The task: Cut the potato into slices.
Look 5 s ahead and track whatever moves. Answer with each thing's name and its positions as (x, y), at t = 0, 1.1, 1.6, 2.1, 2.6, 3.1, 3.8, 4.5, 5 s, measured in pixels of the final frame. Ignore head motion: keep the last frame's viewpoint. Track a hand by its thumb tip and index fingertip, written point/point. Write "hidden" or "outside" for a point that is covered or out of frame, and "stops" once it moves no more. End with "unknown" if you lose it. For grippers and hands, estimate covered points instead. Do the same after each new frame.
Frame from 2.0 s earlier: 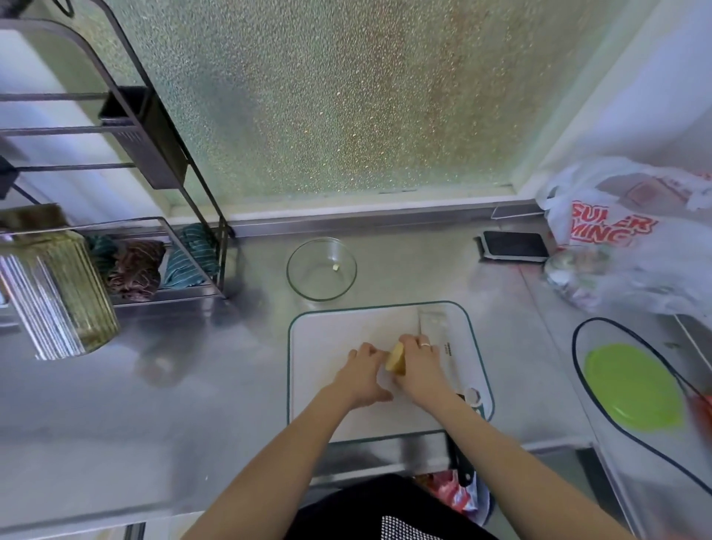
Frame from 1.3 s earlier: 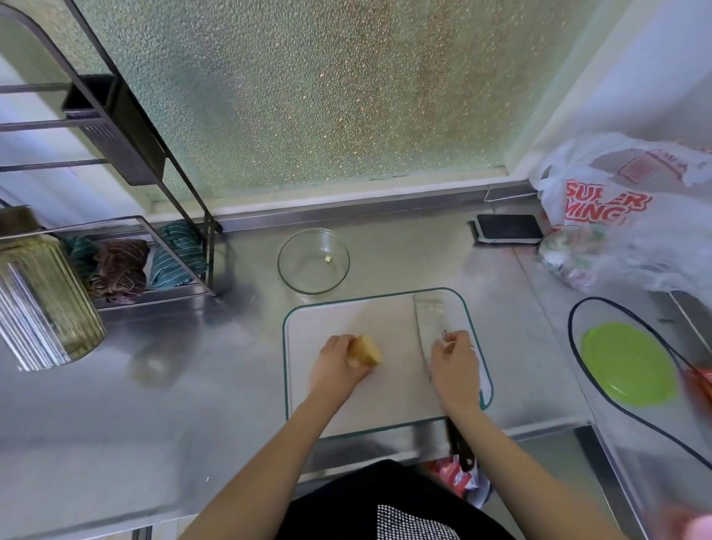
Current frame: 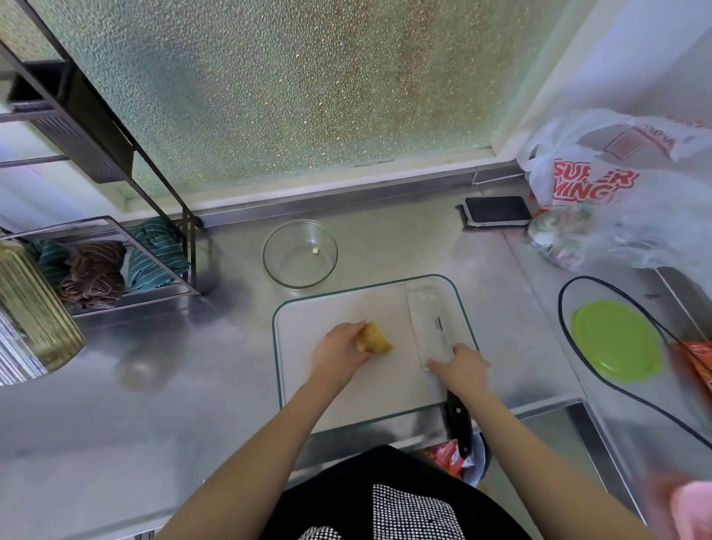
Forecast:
cleaver with black handle: (437, 351) (381, 304) (396, 293) (402, 292) (405, 296) (407, 298) (408, 295) (405, 301) (414, 293)
left hand: (372, 350)/(365, 318) (369, 357)/(369, 339) (369, 350)/(372, 334) (369, 356)/(372, 339) (365, 354)/(370, 340) (374, 351)/(376, 340) (373, 353)/(374, 342) (378, 347)/(375, 342) (373, 349)/(369, 340)
right hand: (423, 360)/(448, 359) (389, 362)/(388, 337) (389, 360)/(387, 338) (389, 358)/(392, 334) (390, 359)/(391, 337) (390, 362)/(392, 338) (388, 362)/(393, 333) (389, 364)/(391, 334) (397, 344)/(398, 343)

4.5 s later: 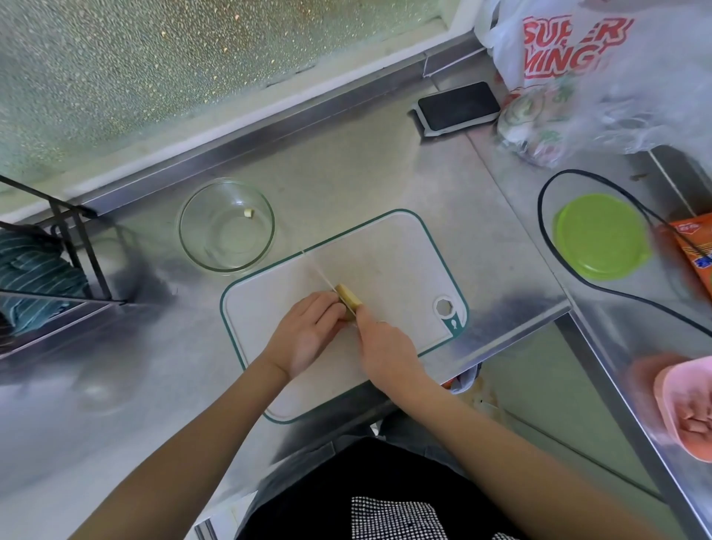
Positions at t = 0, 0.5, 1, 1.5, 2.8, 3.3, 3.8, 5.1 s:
potato chunk with rounded end: (346, 303) (340, 308) (338, 306) (322, 315) (348, 308) (348, 308) (348, 308) (337, 303)
cleaver with black handle: (345, 303) (356, 295) (357, 300) (356, 298) (386, 307) (400, 298) (408, 316) (355, 307)
round potato slice: hidden hidden (358, 287) (361, 290) hidden hidden (391, 261) (391, 261)
left hand: (345, 316)/(342, 309) (339, 320)/(333, 310) (345, 322)/(331, 292) (334, 327)/(315, 300) (397, 294)/(391, 280) (406, 279)/(394, 257) (355, 242)/(364, 216) (348, 311)/(334, 299)
right hand: (362, 328)/(358, 294) (366, 307)/(367, 303) (366, 314)/(367, 298) (371, 317)/(370, 297) (411, 324)/(389, 285) (438, 327)/(415, 284) (450, 352)/(426, 308) (363, 328)/(360, 300)

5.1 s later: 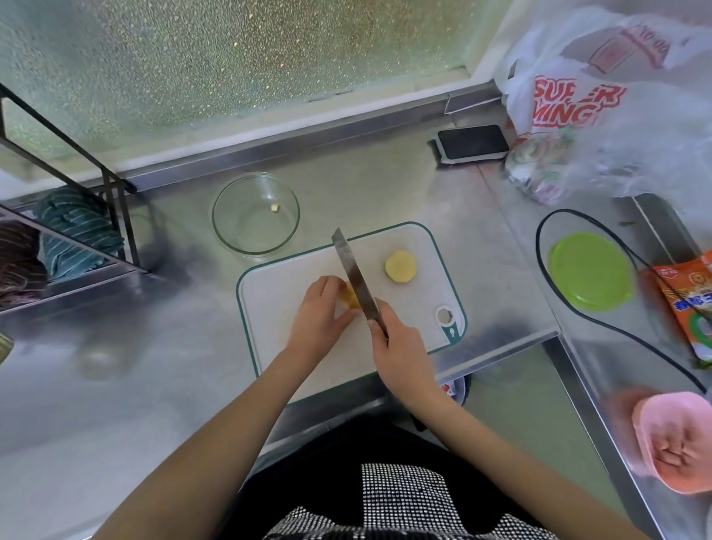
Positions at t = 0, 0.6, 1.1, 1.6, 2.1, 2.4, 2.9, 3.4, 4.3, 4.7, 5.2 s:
cleaver with black handle: (366, 299) (356, 297) (352, 296) (355, 296) (356, 296) (358, 297) (354, 297) (355, 297) (354, 295) (371, 290) (392, 286)
round potato slice: hidden hidden hidden hidden hidden hidden hidden hidden hidden (371, 283) (376, 244)
right hand: (371, 319)/(371, 294) (372, 322)/(369, 290) (371, 330)/(370, 301) (371, 325)/(372, 301) (370, 335)/(375, 302) (372, 318)/(374, 291) (366, 350)/(372, 317) (368, 317)/(370, 293) (368, 317)/(368, 296) (381, 303)/(380, 297) (403, 302)/(400, 280)

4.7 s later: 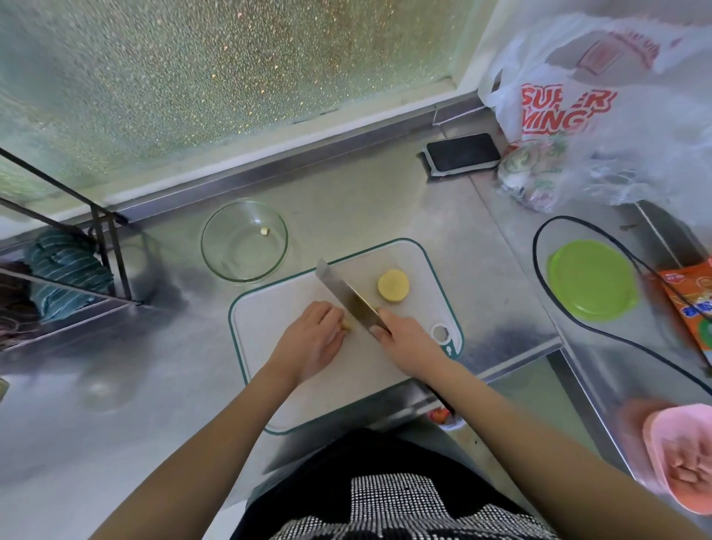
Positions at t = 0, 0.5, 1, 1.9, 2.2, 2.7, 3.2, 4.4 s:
cleaver with black handle: (363, 312) (383, 308) (369, 313) (378, 328) (371, 328) (369, 326) (370, 325) (341, 311)
round potato slice: (365, 302) (369, 263) stops
left hand: (346, 330)/(341, 323) (341, 329)/(336, 313) (346, 328)/(344, 323) (350, 340)/(345, 314) (339, 340)/(336, 327) (333, 343)/(337, 329) (335, 341)/(339, 333) (330, 331)/(336, 322)
right hand: (373, 325)/(373, 318) (394, 324)/(392, 301) (371, 330)/(374, 319) (384, 337)/(379, 349) (376, 337)/(371, 348) (375, 335)/(369, 349) (374, 334)/(367, 350) (345, 334)/(351, 325)

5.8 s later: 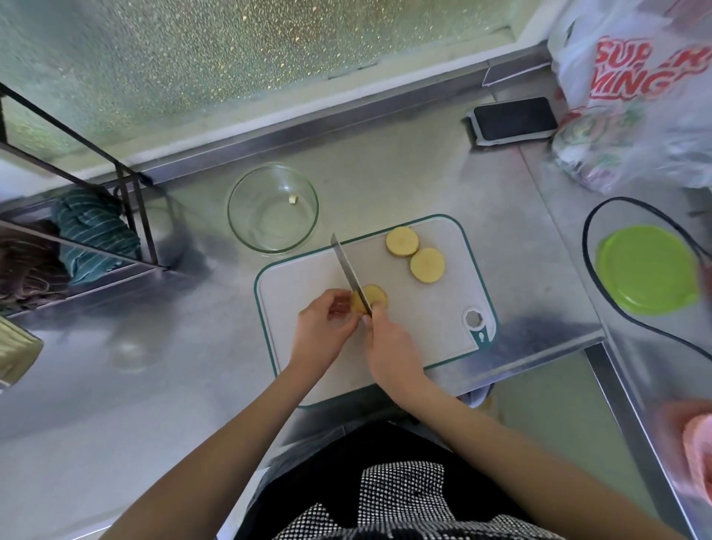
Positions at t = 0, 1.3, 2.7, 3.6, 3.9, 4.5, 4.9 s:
potato chunk with rounded end: (356, 302) (328, 297) hidden hidden (334, 303) stops
cleaver with black handle: (359, 293) (351, 305) (466, 271) (438, 299) (441, 301) (446, 292) (426, 288)
round potato slice: (427, 265) (427, 265) (427, 265) (400, 274) (405, 274) (403, 285) (400, 280)
round potato slice: (374, 298) (374, 298) (354, 300) (375, 290) stops
left hand: (361, 313)/(353, 297) (335, 307)/(327, 294) (358, 313)/(352, 276) (391, 300)/(393, 258) (405, 292)/(412, 250) (415, 307)/(407, 273) (405, 283)/(402, 269)
right hand: (366, 316)/(370, 302) (362, 324)/(363, 310) (465, 287)/(460, 300) (440, 309)/(442, 323) (443, 312)/(443, 327) (446, 302)/(446, 321) (428, 303)/(427, 317)

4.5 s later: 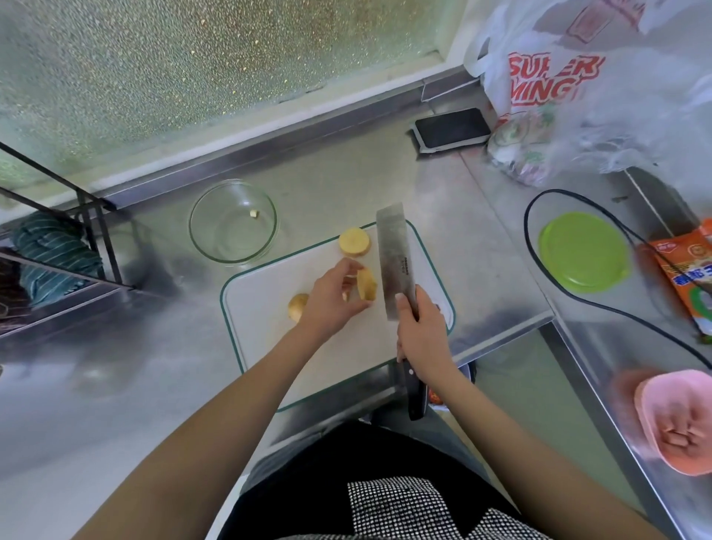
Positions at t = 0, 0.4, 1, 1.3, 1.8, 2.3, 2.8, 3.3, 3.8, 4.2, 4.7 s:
cleaver with black handle: (398, 283) (380, 281) (381, 278) (376, 275) (367, 274) (357, 275) (384, 270) (406, 285) (404, 304) stops
round potato slice: (365, 285) (361, 280) (364, 282) (363, 282) (361, 281) (356, 282) (364, 279) (364, 281) (372, 300) stops
left hand: (374, 302)/(364, 271) (362, 280)/(359, 268) (367, 274)/(360, 272) (361, 279)/(359, 277) (356, 282)/(356, 278) (350, 283)/(353, 282) (377, 291)/(358, 257) (371, 293)/(358, 258) (367, 321)/(374, 292) (364, 327)/(377, 292) (366, 332)/(376, 292)
right hand: (399, 293)/(400, 309) (382, 295)/(383, 308) (382, 293)/(381, 298) (377, 293)/(377, 292) (369, 293)/(373, 286) (362, 295)/(366, 289) (385, 289)/(389, 285) (406, 293)/(400, 304) (408, 310)/(398, 322) (409, 311)/(395, 321) (404, 312)/(392, 323)

